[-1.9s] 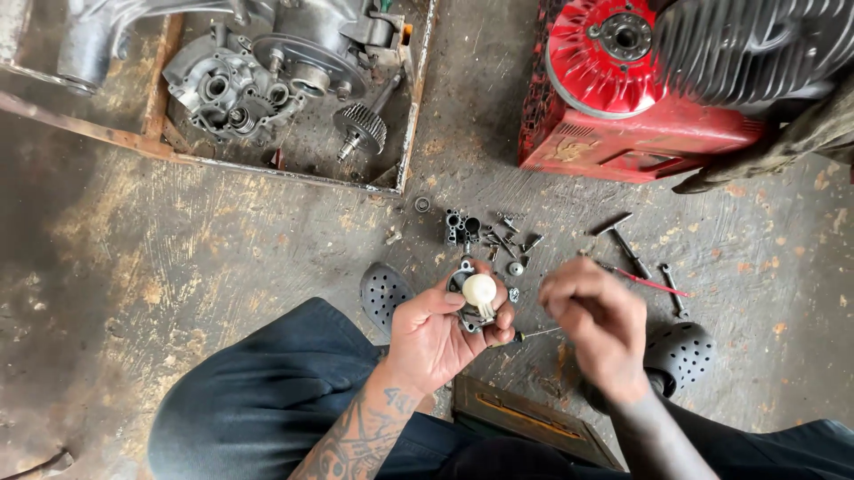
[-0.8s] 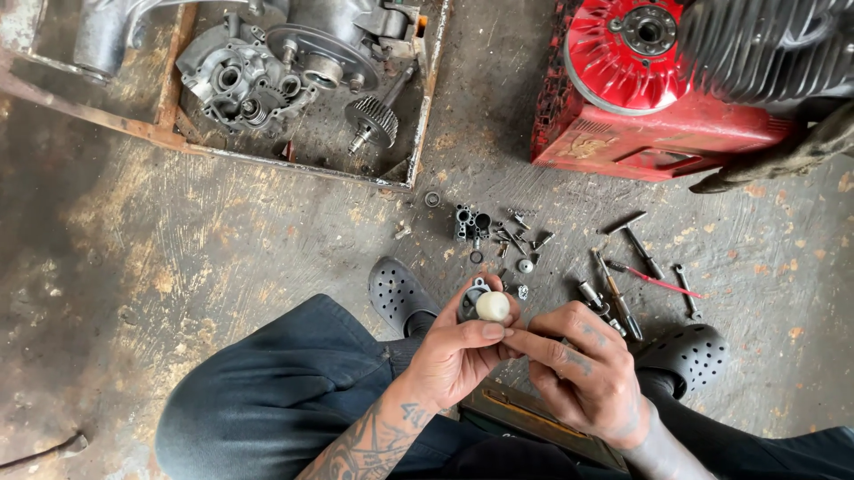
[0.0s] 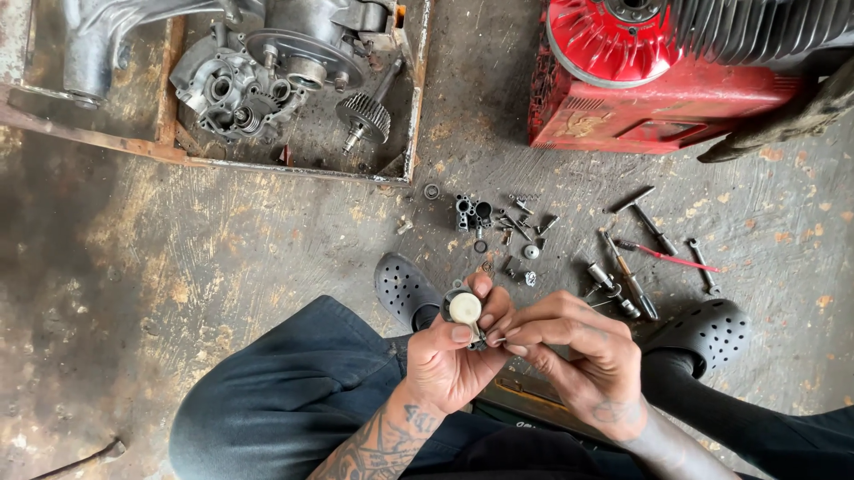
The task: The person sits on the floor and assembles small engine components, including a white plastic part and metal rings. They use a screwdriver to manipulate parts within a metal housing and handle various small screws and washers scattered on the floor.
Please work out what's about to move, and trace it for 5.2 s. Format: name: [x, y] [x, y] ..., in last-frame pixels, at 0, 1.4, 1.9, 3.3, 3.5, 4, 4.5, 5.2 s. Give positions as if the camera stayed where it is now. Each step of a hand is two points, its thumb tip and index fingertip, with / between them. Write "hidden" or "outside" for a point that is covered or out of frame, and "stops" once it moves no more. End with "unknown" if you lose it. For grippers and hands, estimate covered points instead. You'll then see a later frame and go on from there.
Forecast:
metal carburetor cover with white plastic float: [464, 316] [470, 325] [472, 321] [490, 340] [499, 340] [515, 343] stops
small metal hinge pin: [498, 339] [492, 350] hidden [524, 339] [530, 338] [542, 346] hidden hidden
left hand: [469, 335]/[479, 291] [471, 347]/[490, 300] [477, 341]/[488, 292] [513, 367]/[494, 319] [523, 364]/[507, 319] [532, 369]/[518, 330] [536, 366]/[525, 329] [527, 366]/[519, 329]
right hand: [513, 354]/[509, 343] [502, 356]/[502, 348] [505, 350]/[500, 344] [511, 365]/[531, 326] [518, 362]/[537, 326] [530, 359]/[548, 326] [535, 359]/[546, 327] [536, 367]/[541, 328]

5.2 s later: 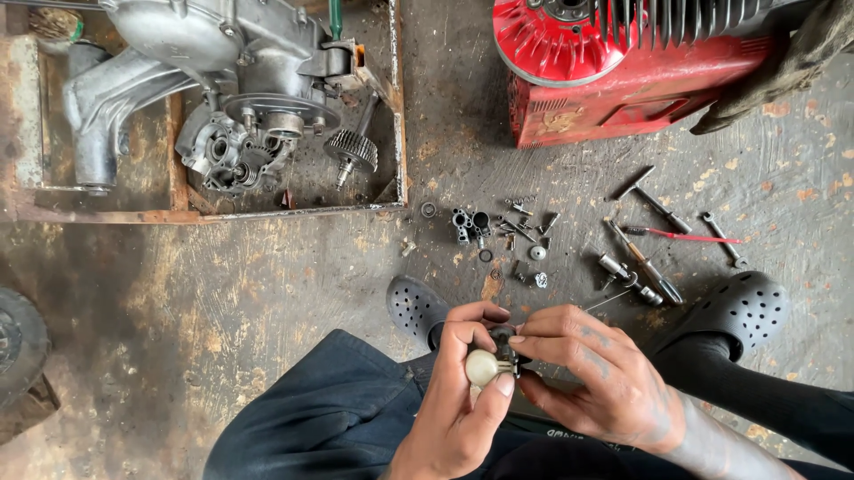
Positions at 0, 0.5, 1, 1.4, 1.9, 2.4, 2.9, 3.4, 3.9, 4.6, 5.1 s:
metal carburetor cover with white plastic float: [492, 360] [496, 361] [501, 354] [517, 331] [508, 331] [515, 340] [525, 334] [521, 347] [515, 352] stops
small metal hinge pin: hidden hidden hidden hidden hidden [542, 361] [543, 362] [545, 374] [542, 374] [538, 376] [539, 386]
left hand: [506, 387]/[497, 349] [510, 384]/[500, 347] [510, 390]/[500, 330] [530, 384]/[511, 302] [518, 373]/[506, 301] [532, 386]/[510, 315] [531, 379]/[521, 308] [535, 394]/[517, 323] [533, 395]/[507, 323] [530, 393]/[508, 330] [534, 401]/[513, 332]
right hand: [522, 384]/[517, 346] [527, 386]/[518, 344] [522, 388]/[532, 350] [520, 364]/[552, 345] [523, 369]/[542, 348] [547, 370]/[558, 356] [551, 373]/[559, 361] [550, 385]/[563, 373] [549, 384]/[552, 376] [545, 382]/[552, 375] [545, 396]/[552, 387]

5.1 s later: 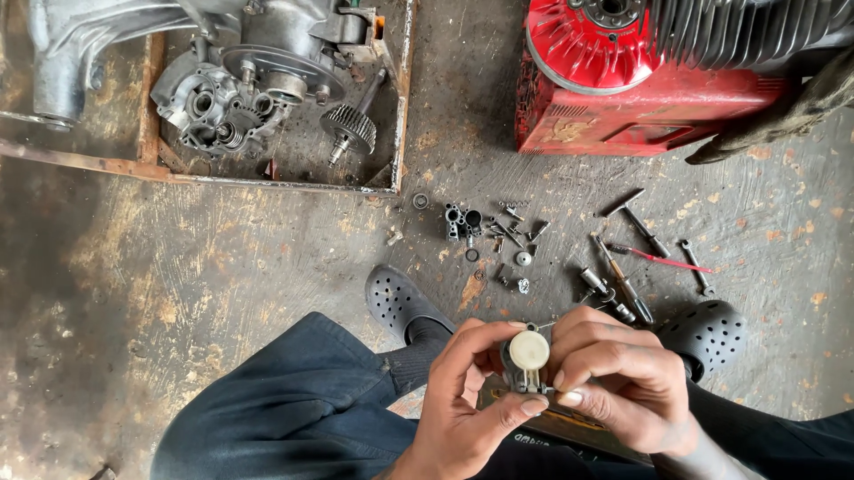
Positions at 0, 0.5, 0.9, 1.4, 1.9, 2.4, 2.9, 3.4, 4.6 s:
metal carburetor cover with white plastic float: [527, 359] [521, 353] [513, 352] [494, 365] [493, 368] [472, 360] [468, 374] [507, 367] [531, 394]
small metal hinge pin: [550, 389] [545, 382] [538, 377] [528, 384] [527, 391] [500, 382] [506, 380] [541, 366] [560, 390]
left hand: [542, 404]/[525, 333] [537, 397]/[517, 327] [528, 393]/[508, 327] [517, 398]/[477, 335] [516, 405]/[480, 338] [494, 394]/[457, 329] [505, 394]/[443, 362] [504, 402]/[478, 346] [536, 410]/[524, 374]
right hand: [555, 400]/[563, 391] [553, 390]/[554, 384] [542, 387]/[547, 379] [542, 402]/[536, 382] [546, 412]/[539, 395] [515, 408]/[510, 388] [478, 427]/[518, 376] [518, 402]/[553, 358] [553, 416]/[566, 375]

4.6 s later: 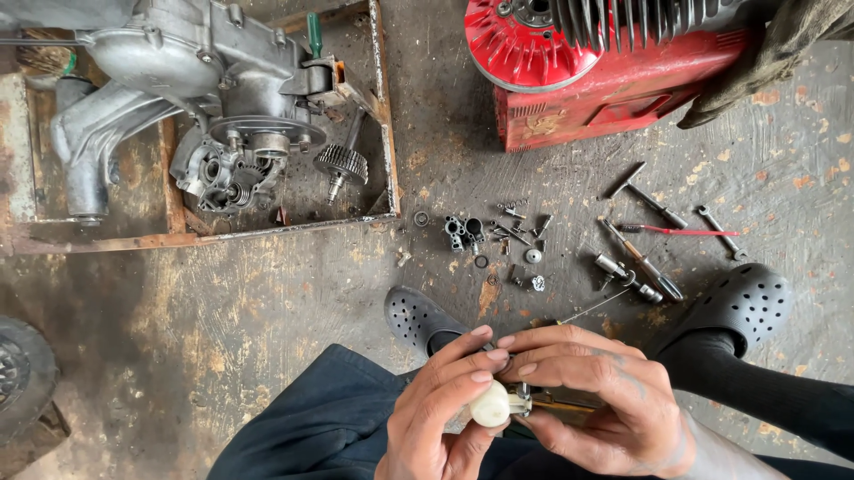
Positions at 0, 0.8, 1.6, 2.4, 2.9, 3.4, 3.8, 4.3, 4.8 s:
metal carburetor cover with white plastic float: [496, 400] [500, 415] [500, 406] [496, 395] [493, 397] [494, 401] [497, 375] [499, 395] [504, 400]
small metal hinge pin: [524, 392] [532, 410] [531, 396] hidden hidden hidden hidden hidden [539, 387]
left hand: [507, 414]/[489, 381] [508, 432]/[491, 400] [509, 416]/[496, 386] [497, 408]/[488, 370] [499, 407]/[486, 369] [502, 412]/[491, 369] [541, 421]/[458, 335] [524, 410]/[470, 367] [500, 413]/[492, 386]
right hand: [522, 419]/[523, 377] [534, 436]/[537, 395] [529, 426]/[535, 390] [526, 422]/[516, 378] [523, 425]/[517, 380] [527, 427]/[527, 387] [517, 423]/[524, 373] [524, 435]/[529, 388] [533, 426]/[539, 372]

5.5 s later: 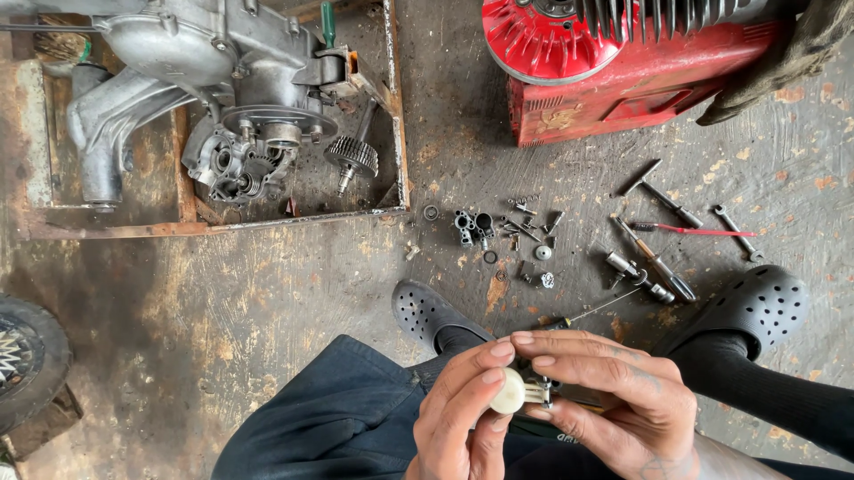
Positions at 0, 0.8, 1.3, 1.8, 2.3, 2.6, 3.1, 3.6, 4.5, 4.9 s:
metal carburetor cover with white plastic float: [515, 389] [506, 356] [500, 347] [497, 338] [500, 335] [505, 342] [506, 349] [504, 346] [493, 386] [491, 394]
left hand: [506, 406]/[501, 374] [526, 386]/[479, 312] [516, 380]/[470, 320] [508, 372]/[472, 308] [504, 371]/[477, 304] [507, 378]/[484, 312] [510, 383]/[481, 320] [501, 375]/[490, 311] [483, 427]/[503, 335] [484, 428]/[500, 375]
right hand: [543, 418]/[538, 371] [534, 383]/[531, 339] [534, 362]/[523, 325] [542, 341]/[521, 320] [539, 331]/[523, 322] [545, 329]/[529, 327] [542, 328]/[528, 333] [544, 337]/[532, 342] [531, 424]/[525, 411] [529, 427]/[521, 414]

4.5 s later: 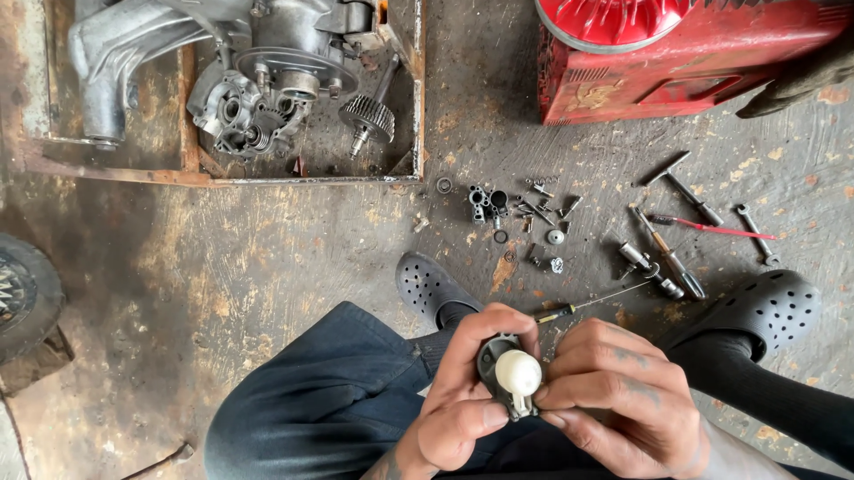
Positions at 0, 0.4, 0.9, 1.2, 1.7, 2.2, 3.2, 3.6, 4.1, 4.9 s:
metal carburetor cover with white plastic float: [512, 376] [510, 384] [510, 374] [515, 390] [524, 401] [534, 398] [554, 385] [555, 384] [554, 384] [549, 379]
left hand: [500, 418]/[527, 324] [500, 419]/[523, 366] [524, 399]/[499, 352] [533, 402]/[496, 387] [544, 407]/[508, 391] [513, 389]/[526, 313] [560, 424]/[547, 364] [566, 420]/[551, 364] [564, 416]/[550, 365] [556, 402]/[544, 361]
right hand: [550, 418]/[545, 405] [548, 421]/[541, 407] [557, 406]/[549, 374] [548, 422]/[554, 379] [552, 422]/[565, 388] [574, 400]/[531, 348] [563, 412]/[572, 364] [565, 410]/[571, 365] [566, 412]/[574, 368] [571, 409]/[569, 361]

